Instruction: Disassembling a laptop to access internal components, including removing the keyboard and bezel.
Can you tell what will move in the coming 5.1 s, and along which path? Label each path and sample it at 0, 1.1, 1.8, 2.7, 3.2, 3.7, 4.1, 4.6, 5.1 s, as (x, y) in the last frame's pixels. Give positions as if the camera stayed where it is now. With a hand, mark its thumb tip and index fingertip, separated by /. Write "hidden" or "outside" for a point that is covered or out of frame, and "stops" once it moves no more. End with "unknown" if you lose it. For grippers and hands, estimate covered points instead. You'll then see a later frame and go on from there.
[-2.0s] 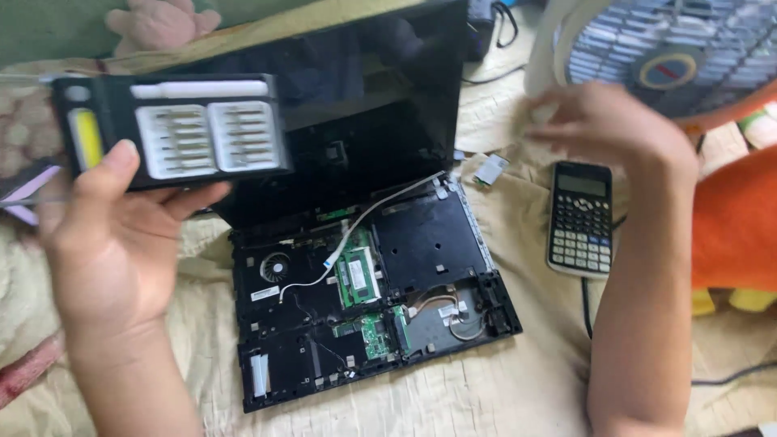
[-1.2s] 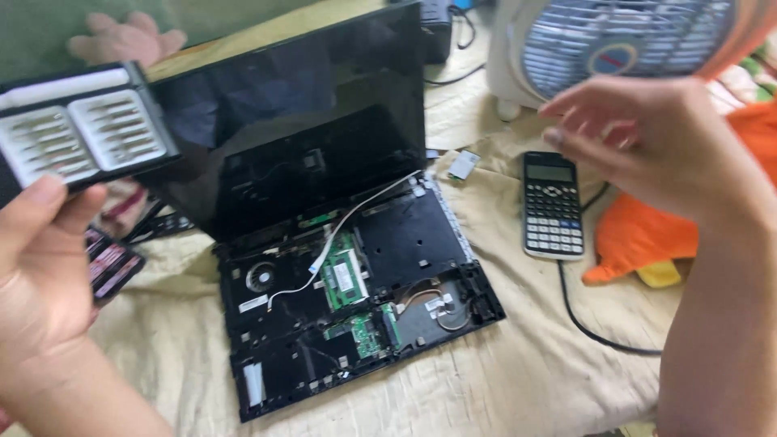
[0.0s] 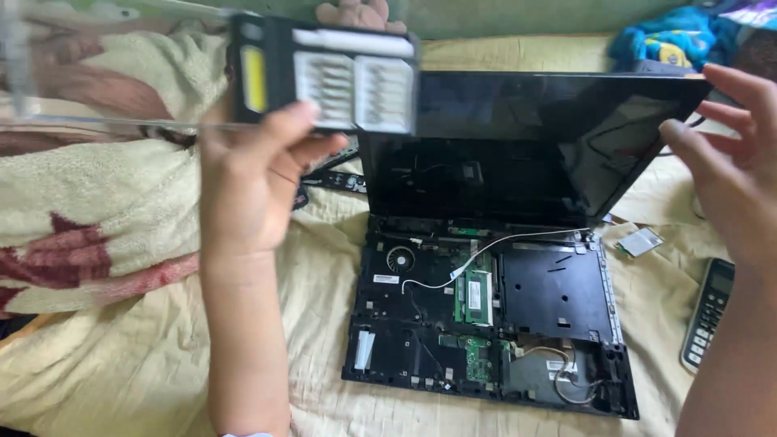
black screwdriver bit case with clear lid: (324, 78) (498, 226) (505, 244) (480, 208) (480, 182) (481, 195) (490, 168) stops
white screwdriver handle: (353, 42) (544, 235) (554, 260) (576, 241) (612, 181) (588, 198) (607, 182) (604, 187) (597, 185)
left hand: (314, 113)/(294, 62) (495, 227)/(490, 219) (507, 249)/(503, 237) (476, 213)/(486, 183) (473, 208)/(460, 163) (469, 214)/(452, 137) (477, 202)/(489, 192) (481, 206)/(477, 225) (483, 215)/(481, 187)
right hand: (665, 119)/(710, 63) (570, 206)/(529, 195) (581, 222)/(556, 227) (552, 240)/(550, 228) (580, 180)/(558, 205) (558, 195)/(539, 221) (579, 174)/(553, 195) (573, 177)/(550, 196) (569, 181)/(545, 185)

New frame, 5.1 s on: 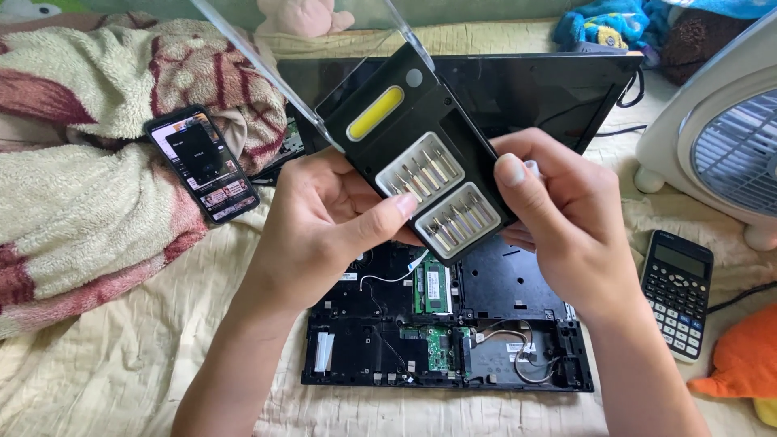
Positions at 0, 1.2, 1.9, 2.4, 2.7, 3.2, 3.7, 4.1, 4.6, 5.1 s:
black screwdriver bit case with clear lid: (419, 160) (442, 173) (436, 173) (427, 177) (425, 182) (425, 181) (427, 180) stops
white screwdriver handle: (531, 169) (519, 256) (518, 255) (582, 276) (564, 296) (550, 300) (560, 298) (548, 295) (539, 301) (519, 290)
small metal screwdriver bit: hidden hidden hidden (472, 267) (463, 268) (462, 265) (473, 267) (468, 263) (460, 262) (461, 256)
left hand: (415, 206)/(416, 177) (447, 224)/(449, 187) (441, 221)/(442, 181) (427, 229)/(430, 189) (423, 231)/(426, 192) (425, 229)/(426, 191) (426, 228)/(429, 187) (430, 232)/(431, 193) (428, 229)/(429, 189) (430, 227)/(431, 184)
right hand: (502, 166)/(484, 172) (468, 268)/(463, 243) (478, 261)/(475, 251) (488, 283)/(488, 244) (488, 283)/(482, 269) (497, 276)/(480, 260) (507, 273)/(488, 252) (499, 278)/(488, 260) (515, 271)/(477, 257) (496, 265)/(478, 247)

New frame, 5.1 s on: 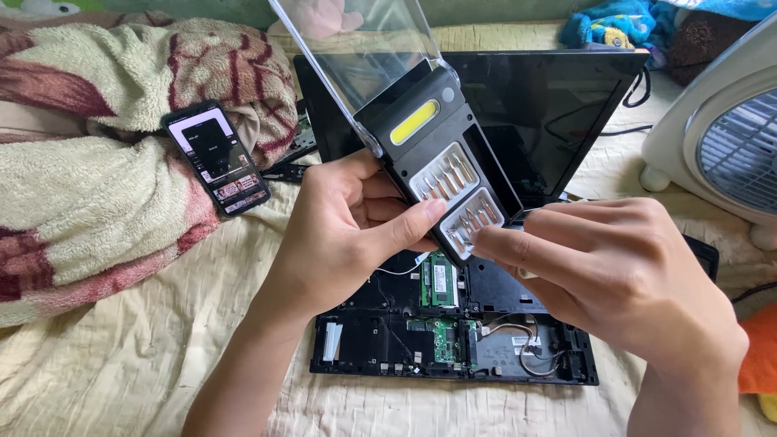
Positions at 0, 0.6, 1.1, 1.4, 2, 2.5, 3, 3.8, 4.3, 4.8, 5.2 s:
black screwdriver bit case with clear lid: (441, 164) (347, 226) (188, 320) (189, 291) (213, 270) stops
white screwdriver handle: (526, 273) (576, 309) (523, 287) (567, 289) (698, 369) (632, 422) (542, 176) (465, 196) (478, 239) (472, 276) (481, 280)
small metal screwdriver bit: (470, 240) (478, 266) (447, 258) (481, 255) (553, 302) (512, 342) (441, 250) (348, 129) (364, 213) (382, 263) (383, 271)
left hand: (441, 211)/(442, 172) (342, 259)/(347, 233) (187, 340)/(192, 335) (189, 307)/(188, 294) (222, 297)/(241, 304) (404, 381)/(413, 320) (434, 203)/(442, 170) (342, 133)/(342, 126) (346, 205)/(350, 210) (363, 263)/(370, 249) (375, 276)/(374, 264)
right hand: (503, 250)/(486, 231) (509, 278)/(488, 250) (484, 271)/(469, 263) (515, 267)/(499, 255) (585, 323)/(586, 291) (559, 367)/(528, 329) (452, 174)/(464, 176) (422, 193)/(422, 212) (432, 249)/(453, 163) (413, 273)/(440, 249) (429, 282)/(448, 244)

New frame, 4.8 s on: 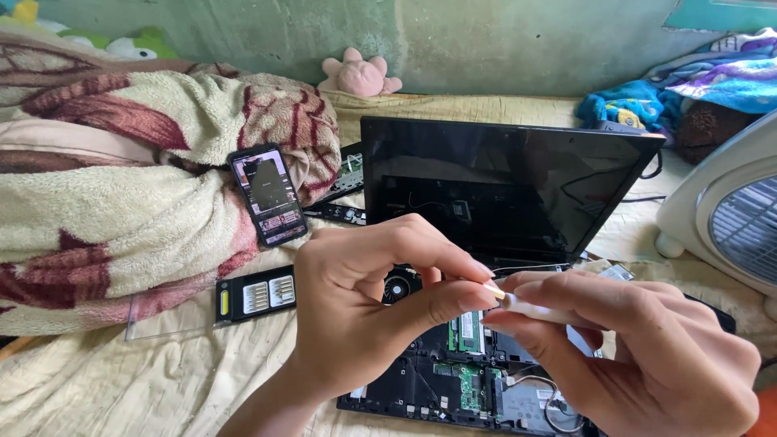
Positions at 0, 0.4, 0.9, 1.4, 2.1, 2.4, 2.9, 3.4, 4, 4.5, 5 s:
white screwdriver handle: (552, 313) (559, 318) (553, 318) (555, 329) (555, 330) (556, 322) (553, 320) (553, 318) (560, 311) (559, 314) (543, 303)
small metal screwdriver bit: (497, 293) (498, 299) (500, 305) (505, 315) (504, 316) (500, 309) (499, 306) (502, 304) (504, 300) (505, 302) (511, 291)
left hand: (486, 290)/(480, 281) (494, 302)/(487, 293) (500, 318)/(490, 292) (505, 329)/(489, 301) (510, 334)/(496, 303) (508, 327)/(498, 297) (509, 322)/(494, 290) (512, 322)/(492, 296) (488, 294)/(476, 282) (495, 304)/(489, 283) (506, 288)/(506, 286)
right hand: (495, 308)/(523, 287) (507, 317)/(528, 284) (508, 329)/(524, 281) (506, 331)/(524, 284) (512, 339)/(531, 288) (513, 334)/(524, 279) (512, 325)/(528, 287) (516, 323)/(530, 284) (503, 321)/(534, 278) (504, 327)/(529, 286) (508, 315)/(520, 277)

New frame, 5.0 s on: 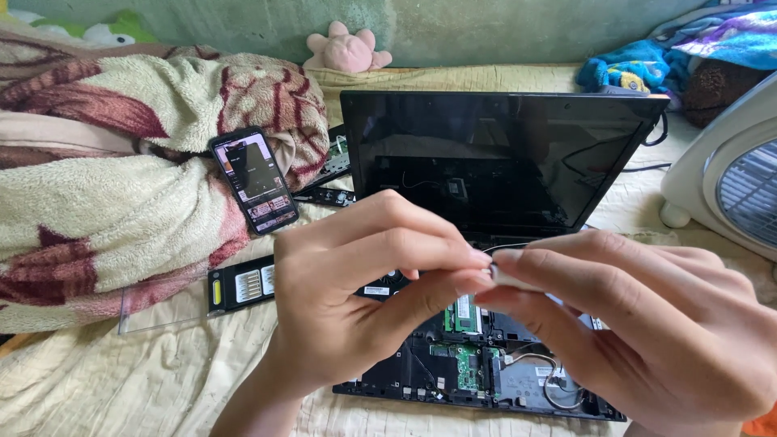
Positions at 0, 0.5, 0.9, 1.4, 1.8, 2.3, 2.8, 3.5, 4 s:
white screwdriver handle: (524, 283) (508, 267) (561, 226) hidden hidden hidden hidden hidden hidden
small metal screwdriver bit: (488, 272) (478, 250) (471, 235) hidden hidden hidden hidden hidden hidden
left hand: (478, 270)/(480, 267) (470, 252)/(463, 271) (458, 235)/(459, 254) (365, 261)/(370, 275) (350, 258)/(362, 263) (347, 260)/(360, 264) (346, 260)/(360, 264) (348, 260)/(362, 267) (352, 261)/(365, 263)
right hand: (488, 297)/(499, 257) (494, 295)/(512, 263) (556, 197)/(565, 206) (383, 278)/(371, 262) (375, 290)/(365, 276) (376, 283)/(366, 274) (367, 286)/(363, 275) (369, 290)/(355, 274) (371, 288)/(364, 276)

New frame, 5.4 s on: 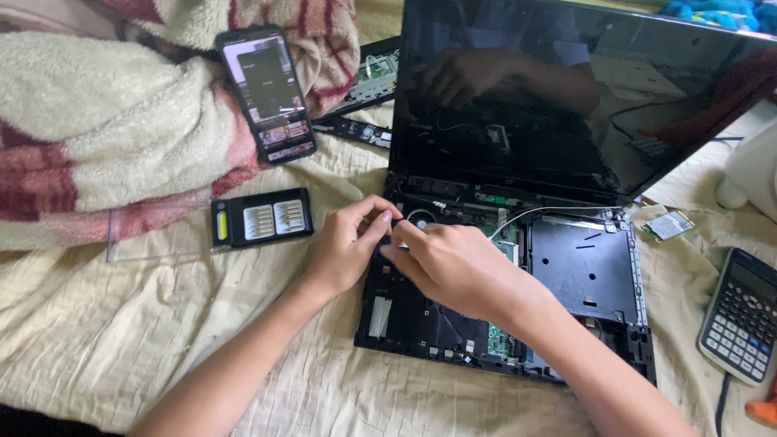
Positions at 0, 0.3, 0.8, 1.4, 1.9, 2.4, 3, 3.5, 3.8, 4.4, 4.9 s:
right hand: (406, 250)/(394, 233) (404, 248)/(380, 207) (395, 247)/(391, 222) (412, 254)/(392, 227) (403, 250)/(384, 214) (402, 247)/(406, 233) (407, 245)/(398, 227) (402, 245)/(392, 224) (403, 250)/(403, 237) (403, 248)/(398, 228) (410, 251)/(398, 236)

